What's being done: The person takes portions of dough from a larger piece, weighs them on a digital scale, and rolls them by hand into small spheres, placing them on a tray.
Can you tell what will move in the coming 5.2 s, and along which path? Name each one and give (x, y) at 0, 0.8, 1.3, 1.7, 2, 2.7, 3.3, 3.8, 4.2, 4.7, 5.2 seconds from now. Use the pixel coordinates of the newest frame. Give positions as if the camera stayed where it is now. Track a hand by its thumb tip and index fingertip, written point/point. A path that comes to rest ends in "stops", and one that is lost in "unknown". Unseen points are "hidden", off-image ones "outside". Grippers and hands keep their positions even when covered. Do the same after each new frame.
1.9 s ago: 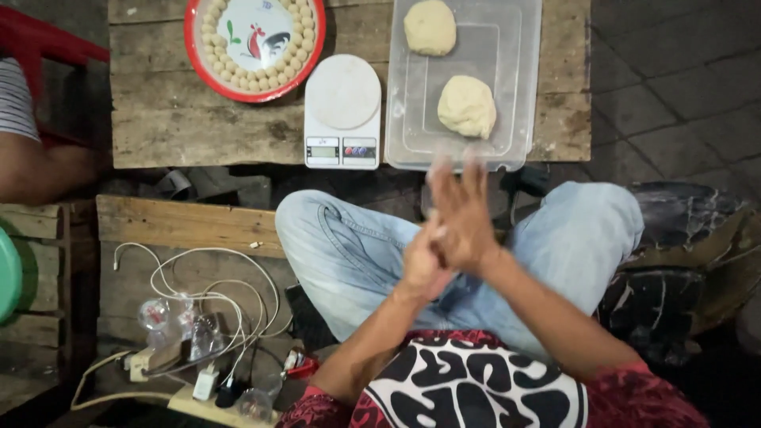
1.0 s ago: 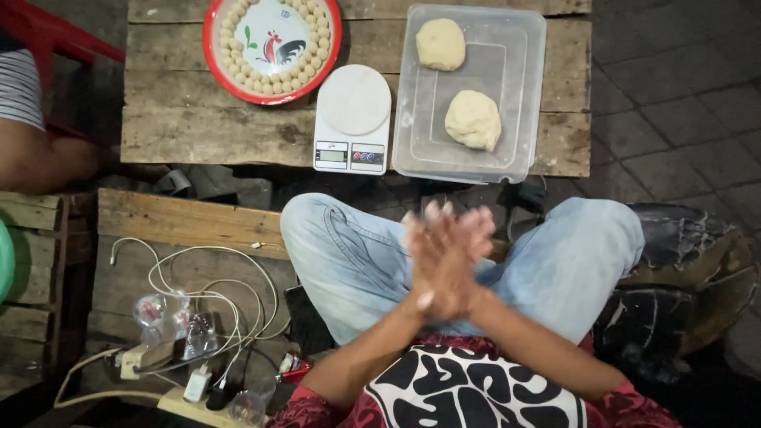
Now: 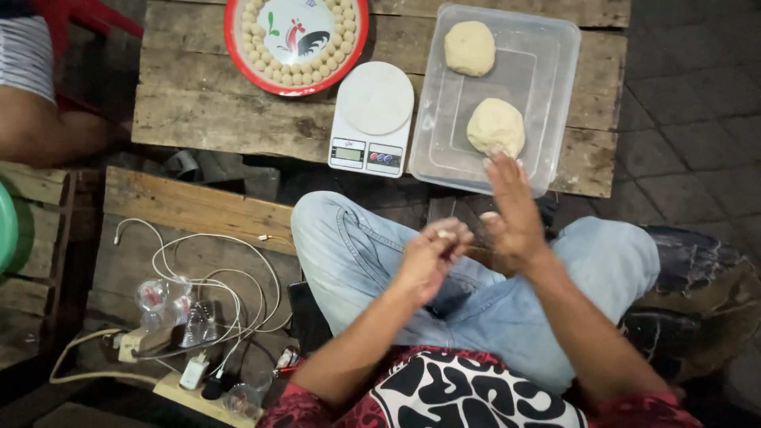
small dough ball: (445, 235) (258, 19) hidden hidden hidden hidden hidden hidden hidden hidden hidden
small dough ball: hidden hidden hidden hidden hidden hidden (509, 167) (516, 165) (486, 158) (380, 121) (388, 116)
left hand: (454, 232)/(456, 221) (259, 14)/(260, 1) (266, 25)/outside (282, 20)/outside (419, 137)/(400, 91) (512, 186)/(518, 142) (510, 181)/(521, 141) (505, 182)/(508, 135) (496, 163)/(491, 146) (394, 111)/(389, 105) (437, 146)/(442, 120)
right hand: (483, 220)/(489, 167) (503, 158)/(494, 153) (501, 156)/(497, 149) (506, 154)/(508, 146) (518, 148)/(536, 130) (512, 157)/(522, 146) (512, 165)/(518, 155) (525, 167)/(526, 159) (533, 148)/(509, 135) (509, 157)/(526, 143) (507, 163)/(519, 156)

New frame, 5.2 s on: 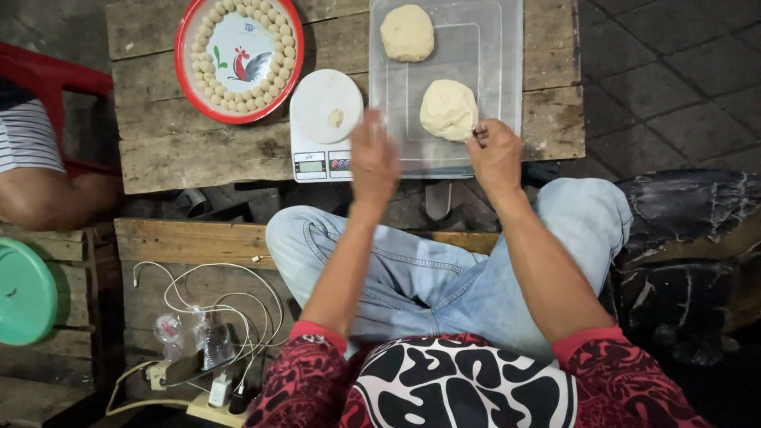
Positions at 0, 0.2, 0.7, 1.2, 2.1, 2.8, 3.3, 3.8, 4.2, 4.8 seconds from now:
small dough ball: (335, 118) (335, 118) (335, 118) (335, 118) (383, 146) (435, 180) (435, 178) (426, 182) stops
small pinch of dough: hidden hidden (466, 153) (447, 140) hidden hidden hidden hidden hidden hidden
left hand: (389, 137)/(384, 111) (454, 162)/(466, 131) (466, 164)/(470, 129) (451, 149)/(438, 134) (381, 154)/(379, 148) (427, 182)/(426, 168) (436, 182)/(436, 174) (431, 183)/(428, 175) (427, 183)/(427, 171) (437, 182)/(436, 178)
right hand: (470, 138)/(479, 129) (475, 136)/(482, 128) (469, 154)/(480, 143) (489, 125)/(462, 115) (441, 202)/(447, 179) (442, 184)/(444, 175) (435, 183)/(441, 174) (431, 191)/(430, 180) (436, 183)/(441, 175) (429, 191)/(433, 179)

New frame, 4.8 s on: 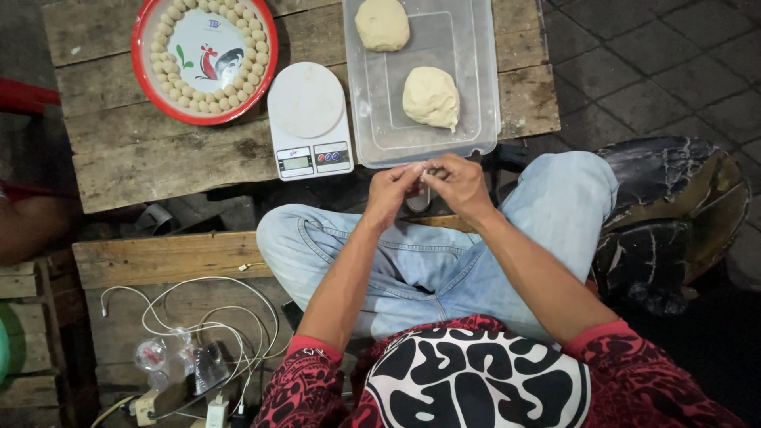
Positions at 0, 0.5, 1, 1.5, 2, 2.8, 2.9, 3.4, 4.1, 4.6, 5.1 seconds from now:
left hand: (428, 167)/(424, 165) (416, 162)/(418, 167) (422, 167)/(418, 160) (415, 164)/(418, 165) (420, 169)/(417, 164) (435, 215)/(441, 219) (422, 213)/(431, 220) (393, 210)/(424, 172) (388, 221)/(429, 186) (435, 216)/(457, 201) (458, 248)/(427, 244)
right hand: (421, 176)/(425, 164) (422, 171)/(427, 159) (420, 177)/(421, 162) (423, 170)/(427, 160) (418, 177)/(424, 162) (417, 201)/(414, 164) (411, 227)/(403, 182) (389, 307)/(369, 244) (417, 329)/(397, 263) (413, 346)/(386, 284) (424, 338)/(403, 270)

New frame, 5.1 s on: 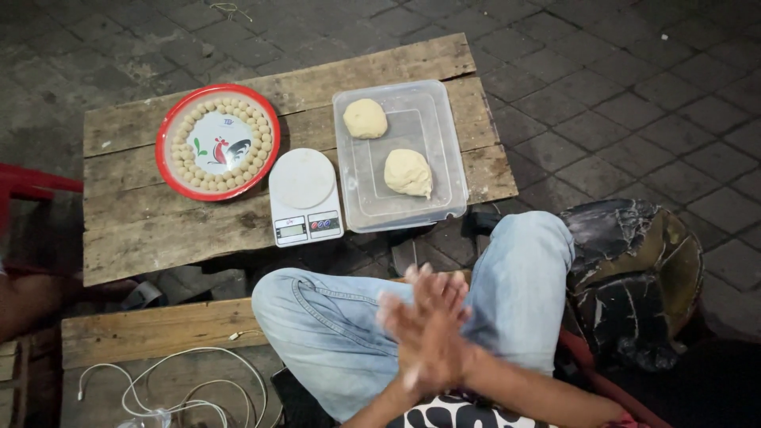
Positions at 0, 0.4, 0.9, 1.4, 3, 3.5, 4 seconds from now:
left hand: (443, 306)/(413, 301) (395, 305)/(412, 266) (422, 301)/(445, 285) (432, 312)/(449, 304) (431, 315)/(434, 296) (384, 278)/(411, 262) (381, 256)/(404, 229)
right hand: (410, 378)/(388, 313) (408, 364)/(392, 319) (425, 351)/(415, 283) (433, 340)/(422, 262) (405, 331)/(387, 265) (399, 342)/(387, 274) (391, 372)/(362, 310)

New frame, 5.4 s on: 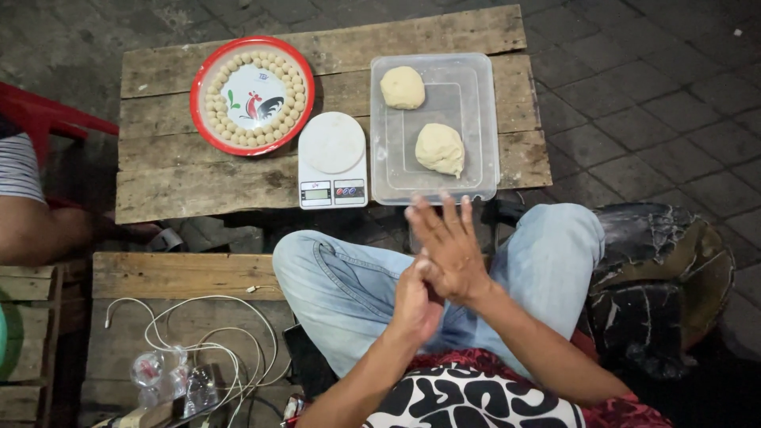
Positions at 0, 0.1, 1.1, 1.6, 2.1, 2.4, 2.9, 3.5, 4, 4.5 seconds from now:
small dough ball: hidden hidden (387, 221) (370, 217) (342, 228) (275, 259) (213, 176) (217, 82) (217, 88) hidden
left hand: (437, 253)/(443, 236) (440, 257)/(441, 241) (398, 218)/(398, 211) (381, 221)/(379, 210) (351, 226)/(349, 215) (285, 259)/(281, 240) (223, 172)/(210, 161) (217, 85)/(217, 78) (221, 95)/(211, 85) (371, 127)/(359, 92)
right hand: (416, 275)/(408, 215) (431, 259)/(431, 205) outside outside unknown

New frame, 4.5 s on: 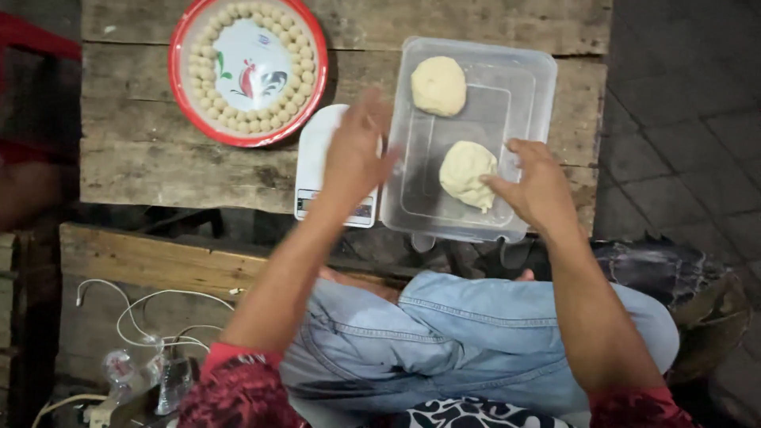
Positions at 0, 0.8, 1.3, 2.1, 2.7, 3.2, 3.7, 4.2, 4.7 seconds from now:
small piece of dough: hidden hidden hidden hidden hidden (488, 175) (487, 179) (467, 193) (459, 163)
left hand: (396, 149)/(388, 105) (427, 203)/(425, 169) (428, 206)/(427, 169) (428, 220)/(426, 167) (461, 218)/(443, 157) (470, 211)/(482, 165) (470, 217)/(479, 167) (474, 210)/(478, 165) (469, 170)/(459, 150)
right hand: (487, 182)/(508, 147) (466, 189)/(483, 140) (474, 201)/(502, 157) (480, 191)/(497, 177) (479, 179)/(494, 164) (483, 178)/(490, 167) (480, 185)/(487, 174) (462, 201)/(468, 184) (519, 160)/(483, 139)

